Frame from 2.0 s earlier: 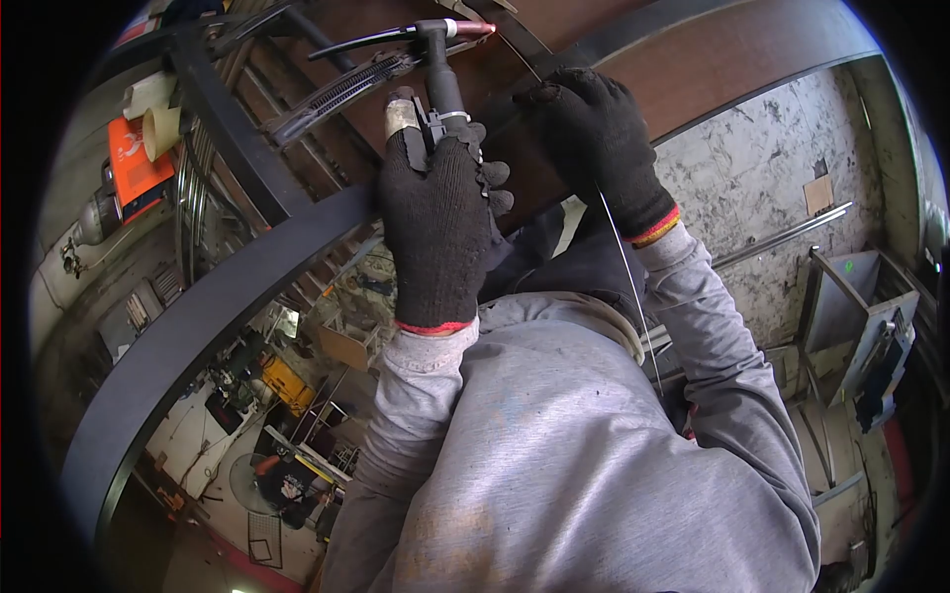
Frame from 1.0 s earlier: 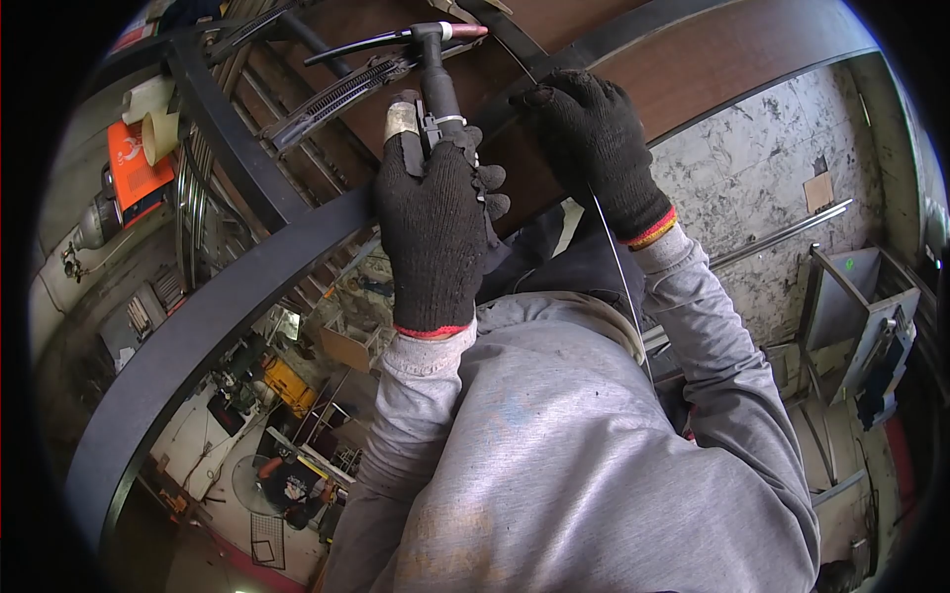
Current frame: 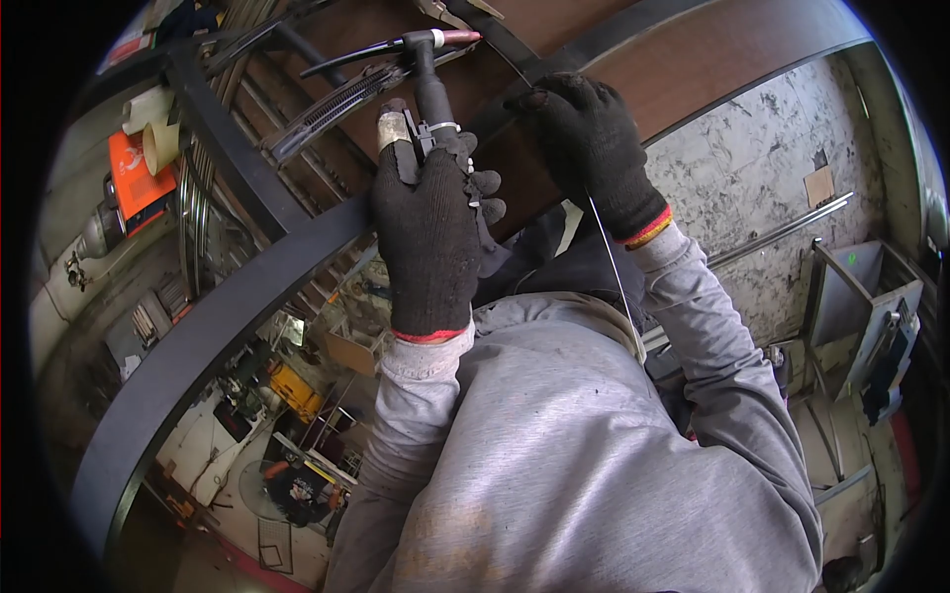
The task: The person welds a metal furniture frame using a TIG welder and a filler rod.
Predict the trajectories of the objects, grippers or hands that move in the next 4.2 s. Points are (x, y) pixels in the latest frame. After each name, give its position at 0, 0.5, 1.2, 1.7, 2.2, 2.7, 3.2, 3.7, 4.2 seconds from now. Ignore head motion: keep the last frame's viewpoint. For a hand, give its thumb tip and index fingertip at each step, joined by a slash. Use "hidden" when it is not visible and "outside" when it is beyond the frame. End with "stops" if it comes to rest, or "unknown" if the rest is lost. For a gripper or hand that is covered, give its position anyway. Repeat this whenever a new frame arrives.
TIG welding torch with pink nozzle: (435, 108) (435, 109) (434, 108) (434, 109) (433, 99) (591, 150) (604, 189) (593, 177) (595, 159)
thin metal filler rod: (600, 219) (599, 220) (600, 220) (602, 220) (624, 183) (772, 261) (720, 301) (712, 311) hidden
left hand: (452, 140)/(441, 123) (446, 132)/(439, 123) (444, 129)/(440, 127) (445, 130)/(442, 125) (445, 135)/(447, 125) (572, 204)/(552, 140) (577, 224)/(577, 162) (574, 213)/(572, 146) (572, 196)/(576, 136)
right hand: (544, 131)/(528, 101) (540, 132)/(526, 100) (542, 130)/(526, 100) (544, 136)/(527, 105) (573, 130)/(567, 95) (793, 213)/(783, 168) (737, 255)/(738, 229) (734, 253)/(735, 225) (752, 259)/(751, 224)

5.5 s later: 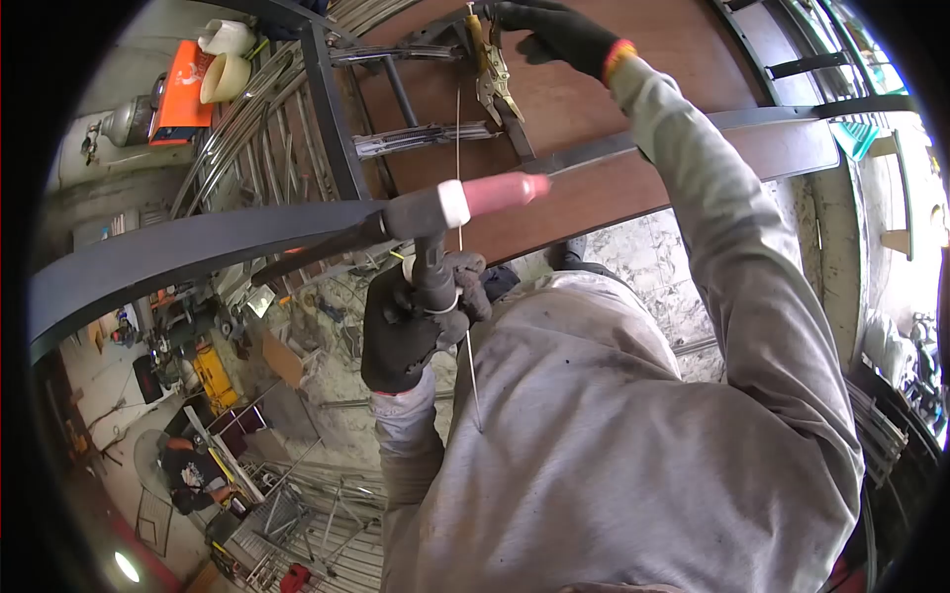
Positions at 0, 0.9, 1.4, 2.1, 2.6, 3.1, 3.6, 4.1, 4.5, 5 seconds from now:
TIG welding torch with pink nozzle: (432, 277) (401, 272) (402, 264) (413, 219) (427, 182) (424, 176) (425, 165) (422, 158) stops
thin metal filler rod: (462, 267) (428, 263) (430, 274) (437, 251) (451, 236) (451, 226) (457, 220) stops
locking pliers with yellow handle: (491, 70) (481, 86) (541, 154) (551, 159) (547, 154) (538, 158) stops
left hand: (455, 307)/(467, 271) (414, 317)/(430, 268) (423, 309)/(438, 251) (432, 256)/(449, 207) (449, 220)/(460, 176) (447, 208)/(456, 169) (447, 201)/(457, 165) (449, 193)/(455, 158) stops
right hand: (508, 3)/(498, 15) (520, 59)/(495, 46) (576, 175)/(553, 148) (568, 181)/(567, 146) (572, 183)/(559, 145) (566, 195)/(560, 152) (563, 196)/(569, 171) (557, 189)/(565, 165) (553, 193)/(557, 155) (566, 207)/(563, 162)

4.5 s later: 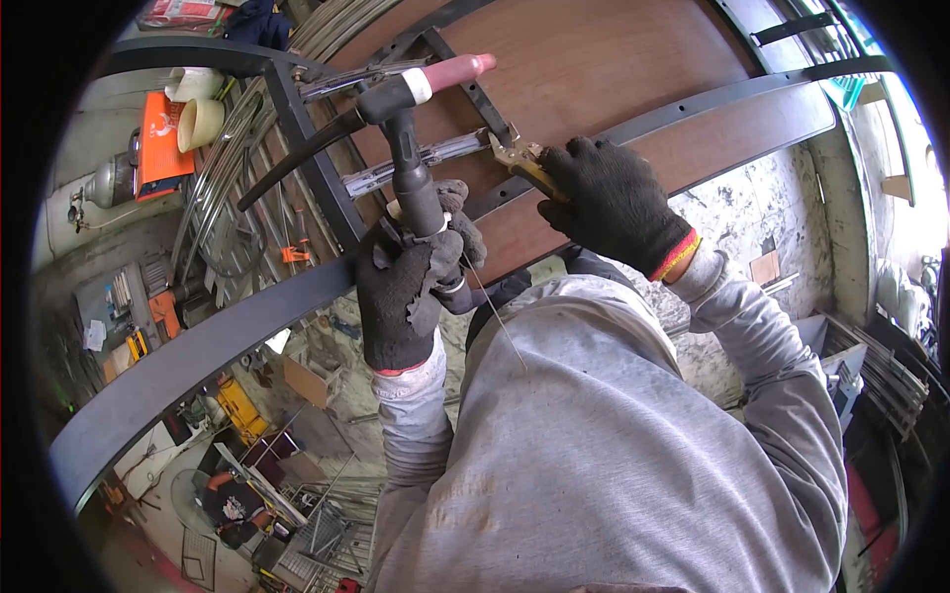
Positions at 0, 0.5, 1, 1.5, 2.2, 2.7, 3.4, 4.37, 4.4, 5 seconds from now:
TIG welding torch with pink nozzle: (417, 200) (416, 196) (426, 196) (431, 202) (436, 186) stops
thin metal filler rod: (466, 259) (469, 255) (476, 255) (481, 265) (485, 259) (479, 260) (479, 264) (484, 271) stops
locking pliers with yellow handle: (533, 170) (538, 172) (547, 172) (561, 156) (511, 173) stops
left hand: (450, 236)/(452, 193) (452, 238)/(454, 193) (457, 233)/(464, 191) (463, 238)/(470, 200) (467, 224)/(473, 188) (461, 228)/(468, 191) (460, 228)/(472, 189) (460, 222)/(470, 190) stops
right hand: (556, 205)/(554, 166) (570, 215)/(561, 170) (577, 207)/(571, 172) (578, 204)/(556, 166) (496, 249)/(493, 240) (474, 229)/(469, 226) (480, 233)/(472, 221) (472, 225)/(472, 210) (473, 225)/(472, 212) (473, 196)/(474, 191)

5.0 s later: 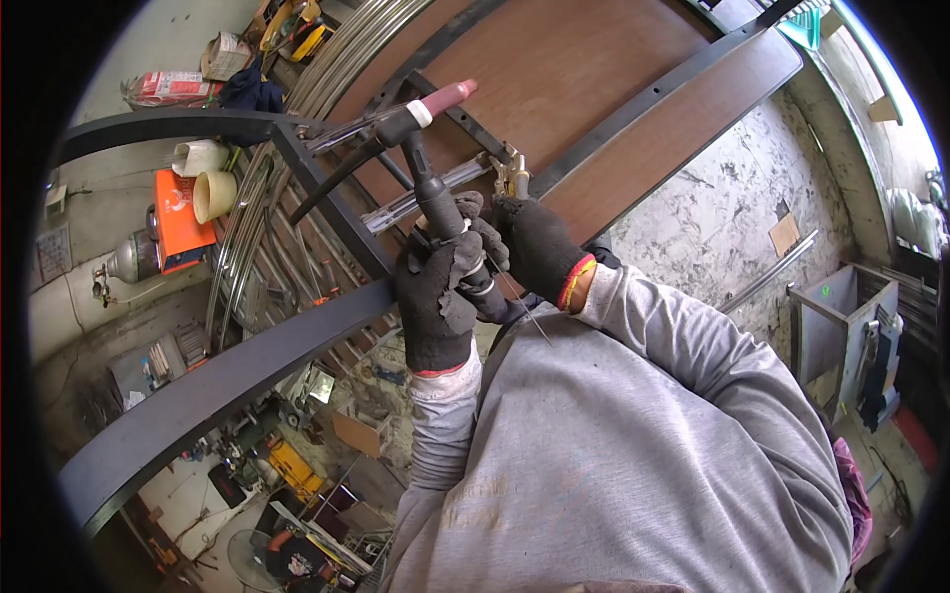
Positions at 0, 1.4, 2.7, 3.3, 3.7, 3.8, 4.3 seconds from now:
left hand: (469, 238)/(472, 207) (467, 228)/(472, 200) (456, 223)/(461, 194) stops
right hand: (484, 215)/(484, 211) (515, 240)/(493, 226) (480, 205)/(480, 208) (475, 219)/(483, 219) (477, 214)/(481, 216) (479, 212)/(485, 215) (479, 192)/(476, 198)

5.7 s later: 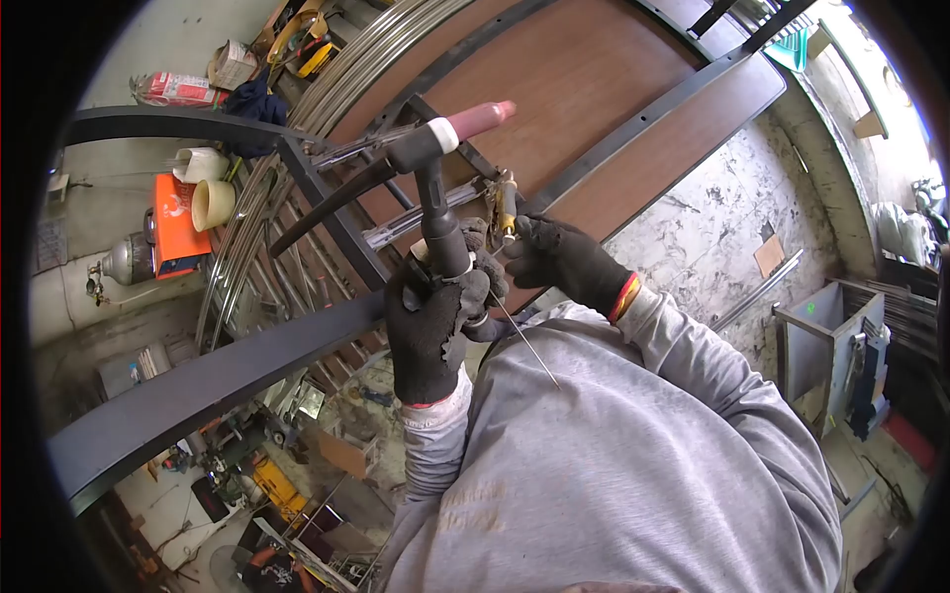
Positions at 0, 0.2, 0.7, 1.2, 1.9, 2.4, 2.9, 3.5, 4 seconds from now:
TIG welding torch with pink nozzle: (444, 240) (429, 235) (427, 232) (544, 202) (446, 355) (365, 420) (365, 260) (439, 198) (430, 196)
thin metal filler rod: (490, 292) (482, 287) (484, 283) (568, 263) (648, 245) (688, 292) (545, 319) (522, 304) (522, 310)
left hand: (480, 271)/(475, 234) (466, 267)/(465, 230) (465, 258)/(461, 224) (550, 247)/(563, 217) (451, 374)/(458, 336) (378, 438)/(372, 415) (366, 302)/(365, 283) (490, 214)/(484, 196) (423, 227)/(427, 216)
right hand: (525, 224)/(510, 228) (536, 226)/(531, 207) (522, 231)/(503, 241) (525, 219)/(499, 193) (662, 221)/(618, 214) (661, 256)/(634, 255) (526, 303)/(513, 288) (491, 274)/(493, 254) (491, 255)/(494, 232)

